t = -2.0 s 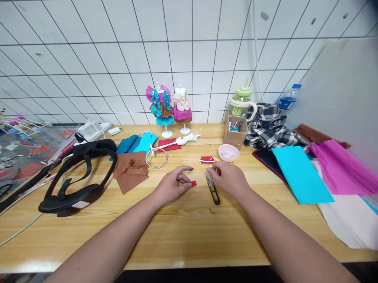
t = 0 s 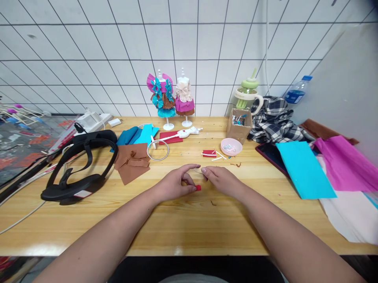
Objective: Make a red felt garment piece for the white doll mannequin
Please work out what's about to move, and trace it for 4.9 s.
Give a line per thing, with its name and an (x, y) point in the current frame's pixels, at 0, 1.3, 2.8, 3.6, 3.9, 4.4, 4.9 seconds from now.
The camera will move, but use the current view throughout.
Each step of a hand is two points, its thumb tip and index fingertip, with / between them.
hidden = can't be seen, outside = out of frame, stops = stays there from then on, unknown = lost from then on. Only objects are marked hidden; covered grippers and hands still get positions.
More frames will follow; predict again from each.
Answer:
pleated red felt piece: (198, 188) (194, 175) stops
black thread snips: (203, 172) (212, 182) hidden hidden hidden hidden hidden
left hand: (197, 189)/(198, 166) (195, 178)/(191, 159) (196, 183)/(194, 161) (195, 178)/(193, 158) (194, 178)/(192, 156) (198, 180)/(194, 158) (198, 180)/(196, 161)
right hand: (202, 168)/(207, 182) (211, 185)/(206, 186) (201, 177)/(195, 177) (199, 181)/(192, 178) (200, 177)/(194, 175) (196, 180)/(196, 178) (198, 179)/(196, 171)

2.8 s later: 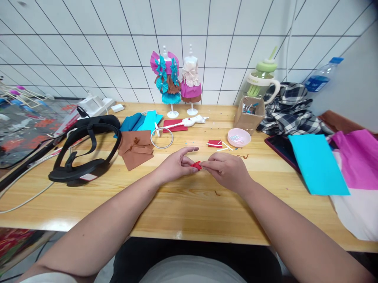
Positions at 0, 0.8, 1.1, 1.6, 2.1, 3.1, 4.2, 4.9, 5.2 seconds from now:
right hand: (205, 166)/(199, 166) (204, 170)/(196, 167) (205, 166)/(198, 164) (200, 169)/(200, 167) (202, 168)/(200, 160) (206, 170)/(200, 170) (204, 166)/(204, 167) (214, 157)/(213, 155) (214, 168)/(216, 163)

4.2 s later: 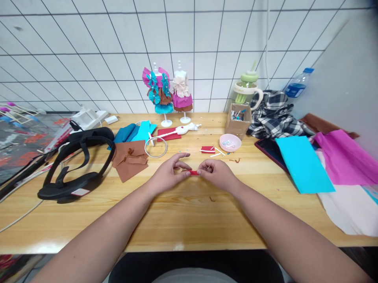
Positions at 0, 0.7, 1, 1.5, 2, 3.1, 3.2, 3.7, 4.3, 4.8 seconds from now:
pleated red felt piece: (194, 172) (194, 178) (193, 176) (195, 179) (196, 182) (197, 183) (196, 183) (193, 175) (194, 178) (195, 178)
black thread snips: (207, 173) (207, 173) (207, 172) (199, 165) (209, 162) (212, 159) (212, 159) (206, 164) (200, 165) (200, 164)
left hand: (193, 173)/(190, 155) (191, 176)/(193, 162) (191, 176)/(191, 161) (193, 179)/(194, 160) (194, 181)/(198, 168) (195, 182)/(200, 168) (195, 181)/(200, 169) (193, 174)/(194, 161) (192, 176)/(196, 165) (192, 177)/(197, 166)
right hand: (198, 172)/(199, 174) (207, 163)/(206, 162) (209, 174)/(211, 169) (202, 162)/(199, 172) (197, 167)/(198, 164) (199, 166)/(205, 165) (199, 167)/(205, 162) (207, 155)/(204, 170) (202, 160)/(205, 175) (201, 162)/(206, 176)

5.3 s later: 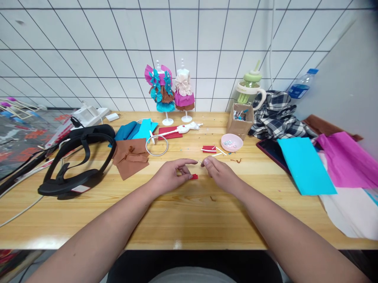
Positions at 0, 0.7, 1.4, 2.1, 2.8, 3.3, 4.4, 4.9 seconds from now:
pleated red felt piece: (194, 177) (193, 173) (193, 174) (192, 168) (193, 171) (193, 172) (187, 178) (186, 176)
left hand: (193, 176)/(197, 164) (193, 172)/(194, 157) (193, 174)/(192, 154) (194, 168)/(188, 149) (193, 170)/(190, 152) (194, 172)/(191, 157) (193, 177)/(194, 162) (189, 168)/(192, 154)
right hand: (204, 161)/(204, 169) (205, 172)/(208, 169) (205, 168)/(204, 170) (195, 166)/(195, 165) (196, 172)/(194, 170) (196, 173)/(194, 172) (197, 174)/(193, 170) (198, 174)/(197, 174)

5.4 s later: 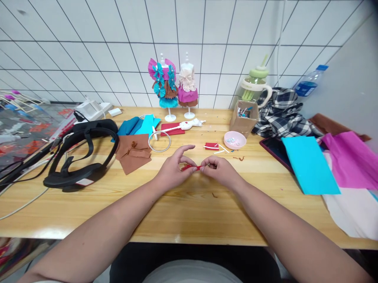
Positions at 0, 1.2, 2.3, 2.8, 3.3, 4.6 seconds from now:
pleated red felt piece: (193, 167) (194, 175) (196, 167) (198, 164) (194, 177) (193, 178)
left hand: (195, 168)/(195, 147) (195, 174)/(201, 160) (199, 167)/(192, 154) (198, 165)/(191, 153) (195, 167)/(195, 161) (187, 152)/(187, 143)
right hand: (200, 169)/(201, 170) (206, 161)/(207, 162) (199, 167)/(200, 165) (201, 162)/(199, 165) (197, 171)/(197, 169) (200, 175)/(198, 172)

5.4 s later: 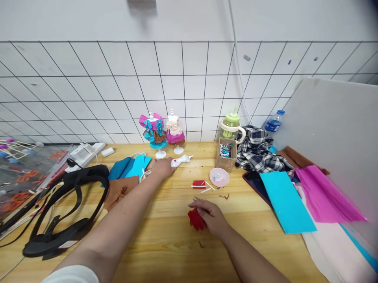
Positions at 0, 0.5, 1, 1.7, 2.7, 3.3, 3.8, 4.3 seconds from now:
pleated red felt piece: (197, 219) (203, 213) (184, 222) (185, 203) (186, 205) (186, 206) (187, 209) (182, 197)
bare white doll mannequin: (175, 163) (167, 159) (163, 176) (173, 188) (177, 190) (176, 192) (179, 192) (173, 185)
left hand: (176, 167)/(172, 163) (170, 162)/(166, 157) (164, 177)/(168, 163) (166, 181)/(181, 173) (178, 188)/(187, 178) (178, 190)/(186, 177) (178, 191)/(187, 182) (168, 186)/(173, 170)
right hand: (196, 207)/(190, 206) (206, 203)/(201, 198) (184, 197)/(188, 191) (184, 190)/(189, 183) (188, 194)/(192, 189) (188, 194)/(194, 191) (187, 194)/(194, 186) (188, 187)/(190, 187)

